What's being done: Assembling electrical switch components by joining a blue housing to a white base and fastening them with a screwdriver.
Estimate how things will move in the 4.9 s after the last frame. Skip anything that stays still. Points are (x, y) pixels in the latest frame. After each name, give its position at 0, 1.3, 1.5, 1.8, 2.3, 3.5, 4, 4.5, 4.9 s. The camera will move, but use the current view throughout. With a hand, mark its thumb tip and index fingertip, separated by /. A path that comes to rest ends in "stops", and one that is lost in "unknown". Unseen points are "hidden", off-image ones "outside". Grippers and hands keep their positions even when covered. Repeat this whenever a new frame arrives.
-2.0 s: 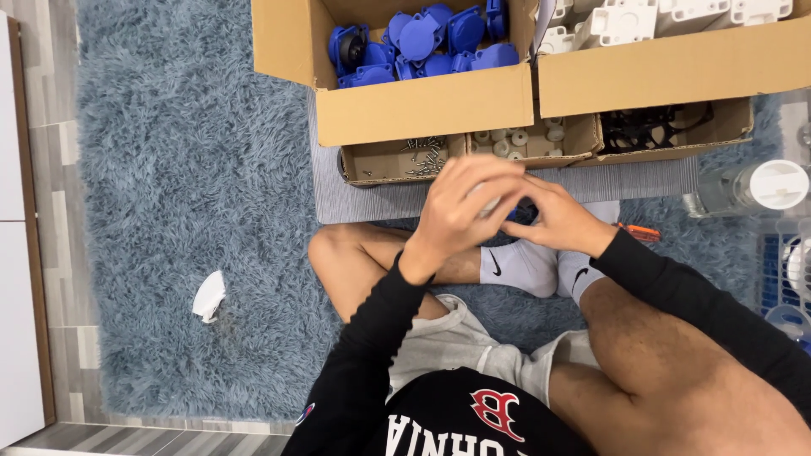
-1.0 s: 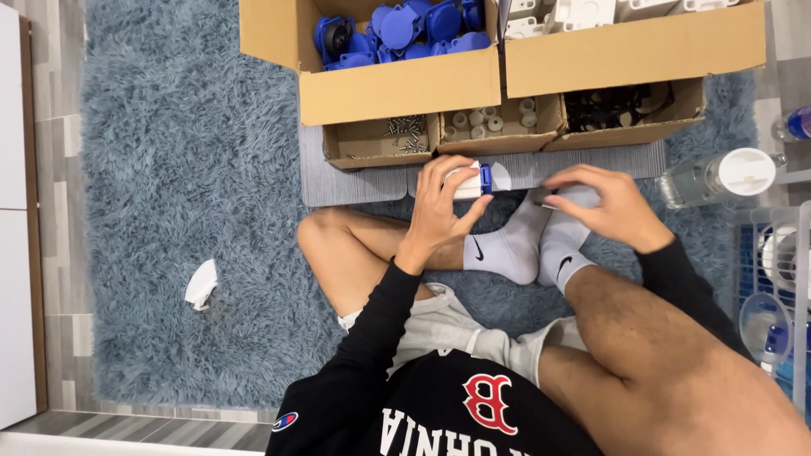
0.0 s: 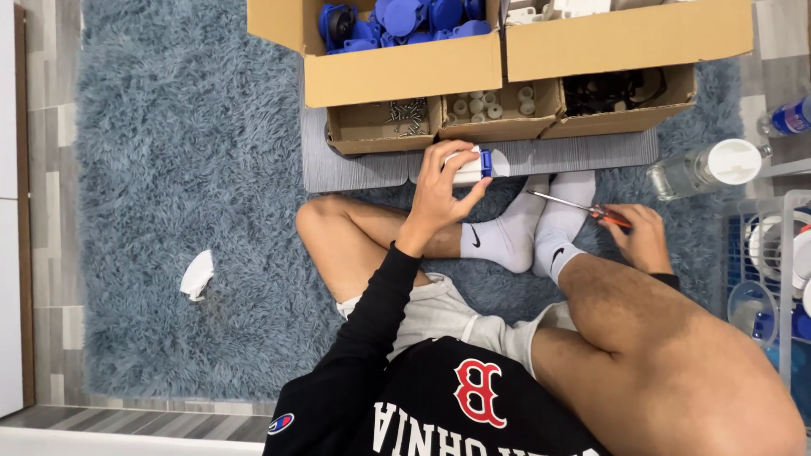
orange-handled screwdriver: (593, 210) (589, 179) (590, 176) (590, 166) (582, 172) (584, 171) (586, 176) (592, 168) (592, 171)
right hand: (605, 223)/(609, 207) (638, 180)/(642, 172) (641, 172)/(642, 169) (640, 153)/(629, 164) (615, 186)/(613, 168) (620, 167)/(616, 155) (623, 158)/(618, 160) (623, 184)/(629, 159) (624, 180)/(634, 162)

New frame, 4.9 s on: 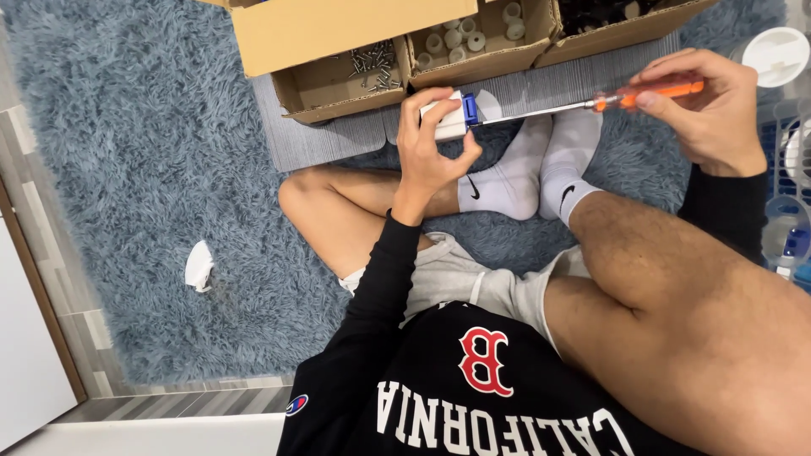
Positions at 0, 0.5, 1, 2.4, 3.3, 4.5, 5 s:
orange-handled screwdriver: (598, 103) (595, 104) (596, 104) (597, 102) (598, 100) (620, 88) (622, 81)
left hand: (468, 132)/(455, 101) (468, 134)/(455, 103) (467, 134)/(454, 103) (466, 132)/(452, 103) (465, 131)/(450, 100) (436, 108)/(439, 102) (392, 100)/(399, 80)
right hand: (640, 102)/(652, 78) (639, 94)/(646, 75) (643, 73)/(643, 79) (639, 92)/(652, 68) (645, 79)/(635, 73) (668, 98)/(682, 83) (671, 92)/(686, 74)

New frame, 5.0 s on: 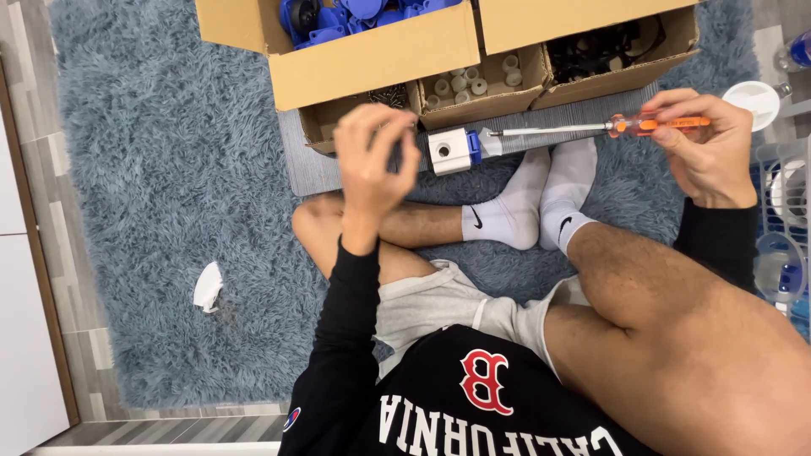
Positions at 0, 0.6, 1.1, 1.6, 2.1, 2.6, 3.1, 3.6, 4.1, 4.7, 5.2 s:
orange-handled screwdriver: (611, 125) (611, 124) (605, 129) (591, 140) (581, 148) (580, 145) (580, 143) (577, 145) (579, 146) (577, 147) (579, 141)
left hand: (406, 134)/(413, 117) (480, 174)/(459, 125) (463, 170)/(461, 132) (460, 173)/(464, 138) (480, 174)/(468, 136) (478, 170)/(466, 135) (469, 163)/(465, 136) (468, 162)/(465, 135) (467, 161)/(465, 135) (466, 161)/(473, 136) (466, 161)/(471, 135)
right hand: (655, 136)/(667, 121) (672, 123)/(679, 107) (666, 123)/(670, 111) (645, 134)/(650, 123) (629, 133)/(625, 131) (618, 156)/(624, 131) (617, 149)/(623, 129) (617, 139)/(619, 125) (615, 131)/(613, 127) (617, 127)/(611, 128) (616, 140)/(614, 124)

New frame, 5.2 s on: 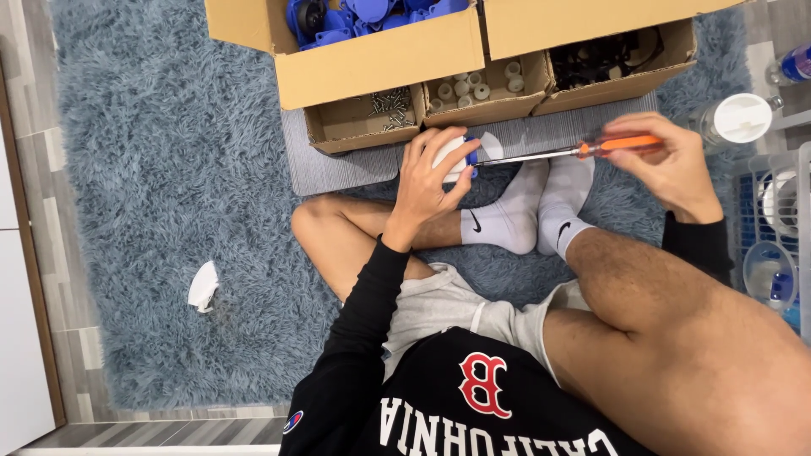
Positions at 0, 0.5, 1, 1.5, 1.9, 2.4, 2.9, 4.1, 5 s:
orange-handled screwdriver: (582, 151) (584, 150) (585, 153) (584, 156) (583, 154) (584, 150) (589, 153) (604, 150) (602, 145)
left hand: (470, 168)/(477, 142) (470, 169)/(476, 142) (471, 168)/(476, 142) (470, 168)/(475, 141) (469, 169)/(476, 140) (467, 170)/(474, 139) (470, 168)/(475, 139) (390, 123)/(388, 123) (486, 176)/(463, 131)
right hand: (617, 151)/(616, 136) (620, 160)/(629, 138) (619, 155)/(624, 138) (617, 150)/(619, 142) (616, 153)/(615, 137) (619, 161)/(625, 137) (626, 155)/(630, 143) (644, 156)/(655, 142) (663, 143)/(667, 131)

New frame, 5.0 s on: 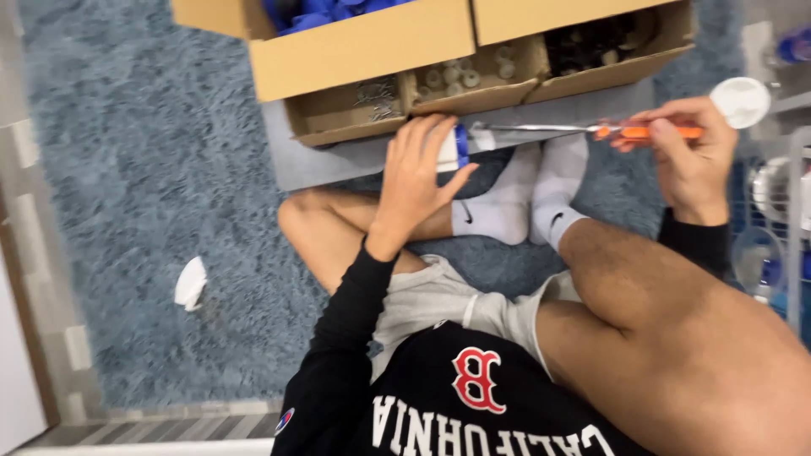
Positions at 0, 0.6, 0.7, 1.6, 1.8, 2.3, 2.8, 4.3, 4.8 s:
orange-handled screwdriver: (597, 129) (590, 137) (587, 140) (581, 140) stops
left hand: (477, 165)/(452, 117) (465, 154)/(458, 139) (467, 155)/(457, 146) (465, 156)/(460, 152) (464, 158)/(463, 152) stops
right hand: (659, 126)/(664, 113) (648, 129)/(653, 121) (644, 132)/(648, 124) (636, 128)/(635, 124) (630, 126)/(620, 128) (623, 149)/(623, 130) (614, 152)/(622, 133) (616, 141)/(612, 124) (613, 149)/(621, 121)

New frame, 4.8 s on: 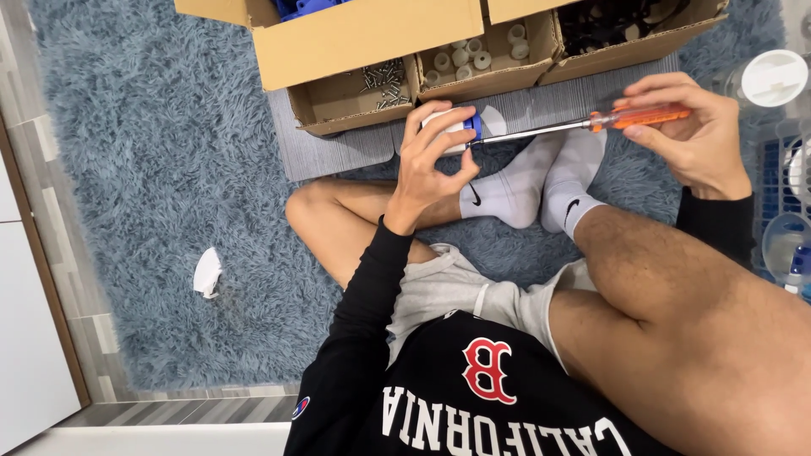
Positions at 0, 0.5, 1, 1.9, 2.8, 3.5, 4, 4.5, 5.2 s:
white switch base with blue housing: (455, 130) (449, 133) (447, 135) (446, 138) (418, 149) stops
orange-handled screwdriver: (592, 123) (591, 120) (592, 119) (599, 123) (572, 171) (514, 196) stops
left hand: (468, 152)/(473, 138) (466, 150)/(471, 138) (468, 148)/(473, 136) (472, 140)/(476, 135) (400, 103)/(399, 96) outside unknown
right hand: (629, 135)/(639, 105) (628, 130)/(640, 96) (630, 130)/(640, 97) (634, 114)/(637, 105) (605, 169)/(602, 152) (533, 194)/(530, 185) stops

